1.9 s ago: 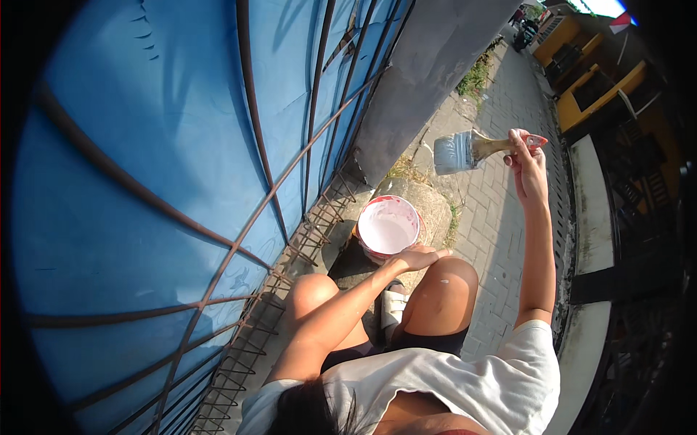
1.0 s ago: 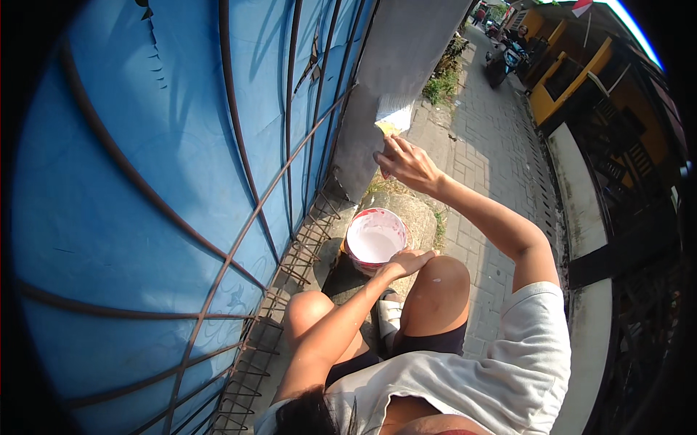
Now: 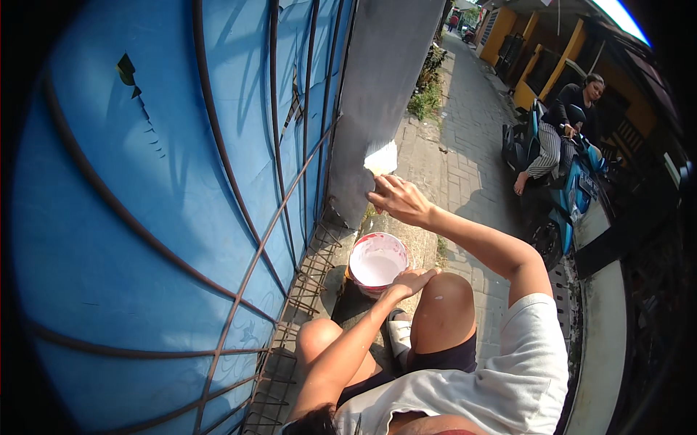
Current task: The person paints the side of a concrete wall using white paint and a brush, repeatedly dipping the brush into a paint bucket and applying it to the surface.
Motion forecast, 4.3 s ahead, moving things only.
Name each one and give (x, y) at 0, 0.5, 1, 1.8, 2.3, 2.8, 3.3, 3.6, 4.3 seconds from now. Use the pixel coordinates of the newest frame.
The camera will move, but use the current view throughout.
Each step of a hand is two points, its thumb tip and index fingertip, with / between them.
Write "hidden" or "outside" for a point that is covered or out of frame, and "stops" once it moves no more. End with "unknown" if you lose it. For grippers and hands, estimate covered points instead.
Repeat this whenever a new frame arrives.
wide paintbrush with wooden and red handle: (380, 172) outside (409, 52) (373, 90) (360, 161) (371, 116) (352, 163) (345, 190) (350, 209)
right hand: (378, 203)/(374, 194) outside (409, 85)/(394, 72) (382, 122)/(377, 116) (362, 190)/(352, 182) (369, 114)/(366, 105) (354, 191)/(343, 180) (349, 192)/(345, 186) (350, 208)/(348, 204)

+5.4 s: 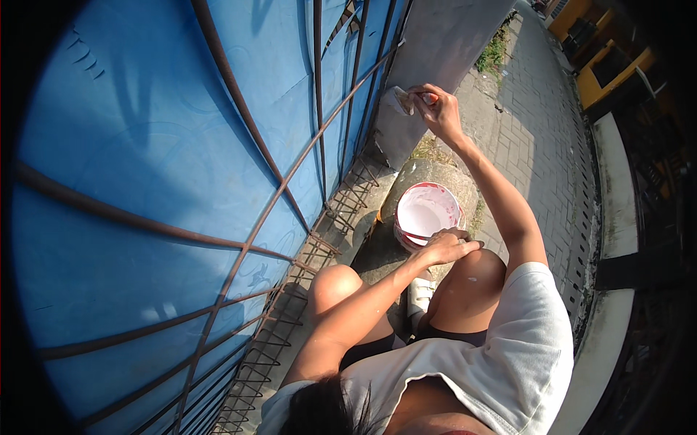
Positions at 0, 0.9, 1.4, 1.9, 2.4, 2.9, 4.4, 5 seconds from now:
wide paintbrush with wooden and red handle: (409, 100) (479, 73) (402, 145) (396, 155) (567, 2) (440, 97) hidden (576, 61)
right hand: (415, 93)/(414, 87) (483, 90)/(479, 78) (405, 149)/(401, 146) (400, 155)/(393, 152) outside (444, 99)/(439, 95) unknown

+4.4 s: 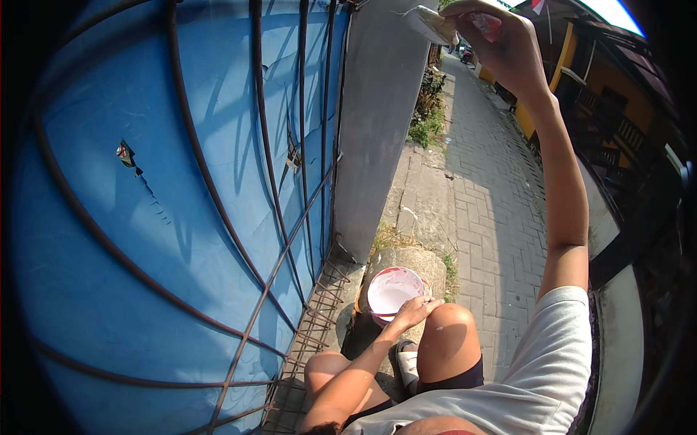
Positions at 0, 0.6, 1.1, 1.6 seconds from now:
wide paintbrush with wooden and red handle: (449, 28) (464, 129) (465, 195) (476, 260)
left hand: (437, 299)/(435, 302) (435, 298)/(434, 302) (435, 292)/(430, 292) (430, 285)/(426, 284)
right hand: (455, 16)/(452, 8) outside (484, 196)/(479, 186) (497, 273)/(491, 271)

